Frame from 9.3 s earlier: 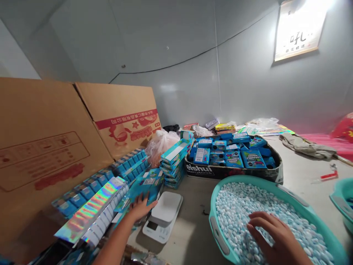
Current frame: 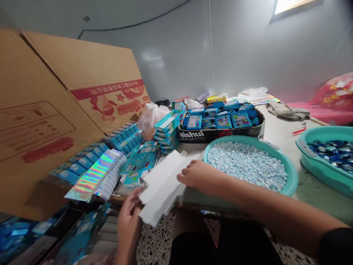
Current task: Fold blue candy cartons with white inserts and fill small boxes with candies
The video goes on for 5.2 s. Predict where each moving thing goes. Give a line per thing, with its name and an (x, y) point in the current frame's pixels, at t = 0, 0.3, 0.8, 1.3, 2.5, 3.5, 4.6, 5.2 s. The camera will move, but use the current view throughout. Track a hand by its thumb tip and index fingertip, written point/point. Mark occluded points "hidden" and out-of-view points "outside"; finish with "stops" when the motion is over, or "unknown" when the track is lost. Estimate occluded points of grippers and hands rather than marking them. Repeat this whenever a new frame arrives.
stack of flat carton blanks, white on one side: (164, 184) (181, 189) (181, 190) (161, 213) (161, 213) (186, 188) (177, 185) (181, 180)
blue Caramelo Macizo carton: hidden hidden hidden (193, 179) (243, 241) outside (223, 255) (224, 258)
left hand: (145, 195)/(140, 189) (158, 203)/(158, 192) (168, 192)/(163, 190) (169, 213)/(142, 159) (215, 224)/(220, 220) (204, 232)/(192, 201) (166, 219)/(175, 204) (178, 215)/(185, 198)
right hand: (190, 182)/(185, 182) (203, 177)/(201, 182) (197, 174)/(195, 177) (244, 152)/(244, 138) outside/(255, 239) outside outside outside

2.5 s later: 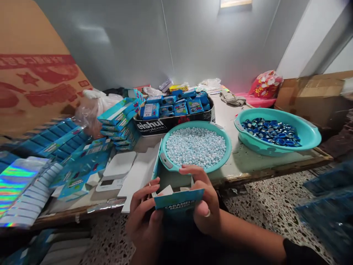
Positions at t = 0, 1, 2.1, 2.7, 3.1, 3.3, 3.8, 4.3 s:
stack of flat carton blanks, white on one side: (140, 175) (130, 178) (128, 179) (134, 173) (141, 171) (140, 170) (137, 171) (142, 168)
blue Caramelo Macizo carton: (178, 210) (177, 238) (172, 228) (170, 231) (172, 233) (170, 234) (177, 224) (174, 204)
left hand: (157, 205)/(163, 200) (155, 216)/(143, 192) (116, 219)/(126, 201) (133, 210)/(140, 191) (155, 201)/(158, 183) (155, 196)/(159, 180) (146, 197)/(149, 182) (161, 177)/(163, 170)
right hand: (201, 215)/(188, 204) outside/(174, 238) (211, 252)/(201, 243) (200, 250)/(194, 242) (203, 258)/(193, 246) (204, 254)/(192, 247) (210, 249)/(203, 234) (185, 211)/(185, 192)

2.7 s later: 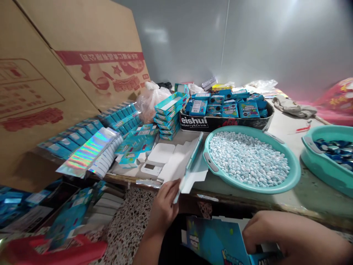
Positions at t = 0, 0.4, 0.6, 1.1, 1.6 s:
stack of flat carton blanks, white on one side: (183, 163) (188, 164) (188, 163) (188, 162) (190, 160)
blue Caramelo Macizo carton: (222, 240) (225, 244) (221, 244) (224, 235) (232, 215)
left hand: (175, 197)/(184, 182) (194, 196)/(199, 180) (194, 192)/(200, 178) (187, 190)/(192, 177) (202, 176)/(203, 168)
right hand: outside outside outside outside (254, 231)/(242, 205)

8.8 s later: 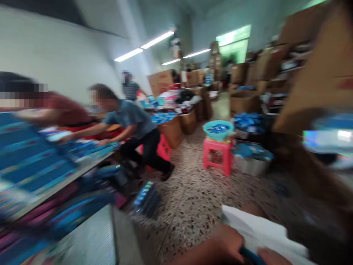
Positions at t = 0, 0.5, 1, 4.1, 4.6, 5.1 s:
blue Caramelo Macizo carton: (259, 237) outside outside (288, 250) (297, 259) (302, 261)
left hand: (252, 264)/(244, 251) (303, 261)/(295, 250) outside unknown

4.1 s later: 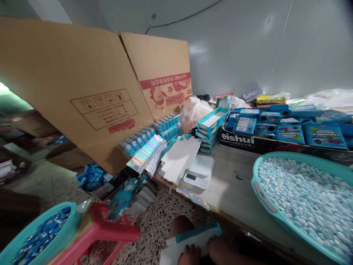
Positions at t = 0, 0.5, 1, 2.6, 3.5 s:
blue Caramelo Macizo carton: (190, 241) (194, 243) (195, 239) (190, 224) (194, 243)
right hand: (207, 252)/(208, 252) (216, 252)/(210, 250) (217, 252)/(213, 245) (207, 230)/(201, 206) (197, 235)/(196, 239)

